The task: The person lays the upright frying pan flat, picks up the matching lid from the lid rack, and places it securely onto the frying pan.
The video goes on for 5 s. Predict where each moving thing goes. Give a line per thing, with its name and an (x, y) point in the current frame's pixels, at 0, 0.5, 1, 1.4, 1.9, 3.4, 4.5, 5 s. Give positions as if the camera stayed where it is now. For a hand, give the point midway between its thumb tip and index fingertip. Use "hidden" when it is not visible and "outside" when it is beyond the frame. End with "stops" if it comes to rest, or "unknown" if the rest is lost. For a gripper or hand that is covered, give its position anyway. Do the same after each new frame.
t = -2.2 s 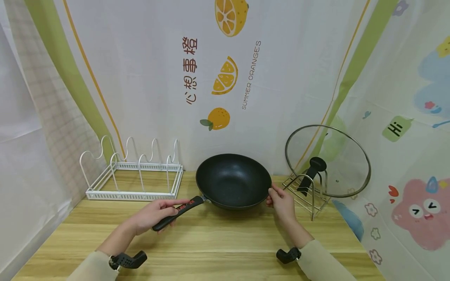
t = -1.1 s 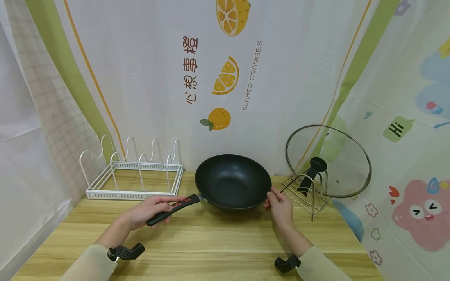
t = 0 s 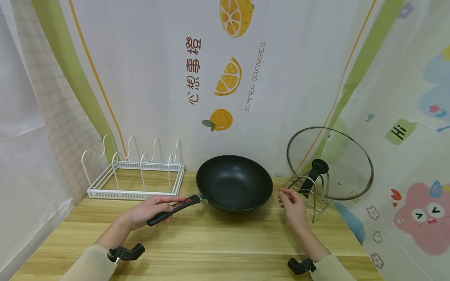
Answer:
glass lid with black handle: (330, 163) (330, 163) (330, 163) (330, 163) (330, 163) (331, 163) (341, 157) (348, 150)
right hand: (277, 191) (304, 174) (318, 169) (319, 174) (311, 177) (303, 170) (311, 163) (316, 156)

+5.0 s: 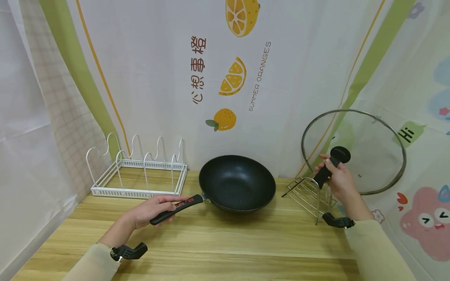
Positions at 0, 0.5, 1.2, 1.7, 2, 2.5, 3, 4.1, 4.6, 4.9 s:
glass lid with black handle: (353, 152) (364, 144) (353, 146) (341, 152) (332, 152) (317, 157) (301, 161) (265, 170) (252, 175) (249, 176)
right hand: (320, 157) (328, 148) (328, 149) (320, 151) (314, 151) (306, 153) (293, 155) (259, 159) (246, 162) (242, 164)

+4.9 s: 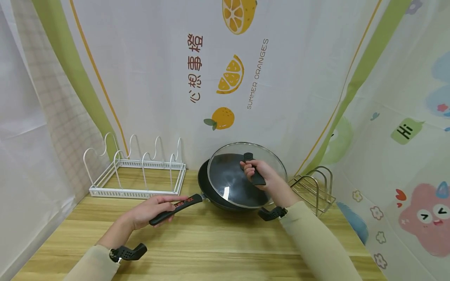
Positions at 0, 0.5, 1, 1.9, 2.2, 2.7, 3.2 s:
glass lid with black handle: (247, 175) (243, 177) (238, 178) stops
right hand: (240, 162) (235, 163) (230, 165) (228, 166) (228, 166) (228, 166) (233, 165)

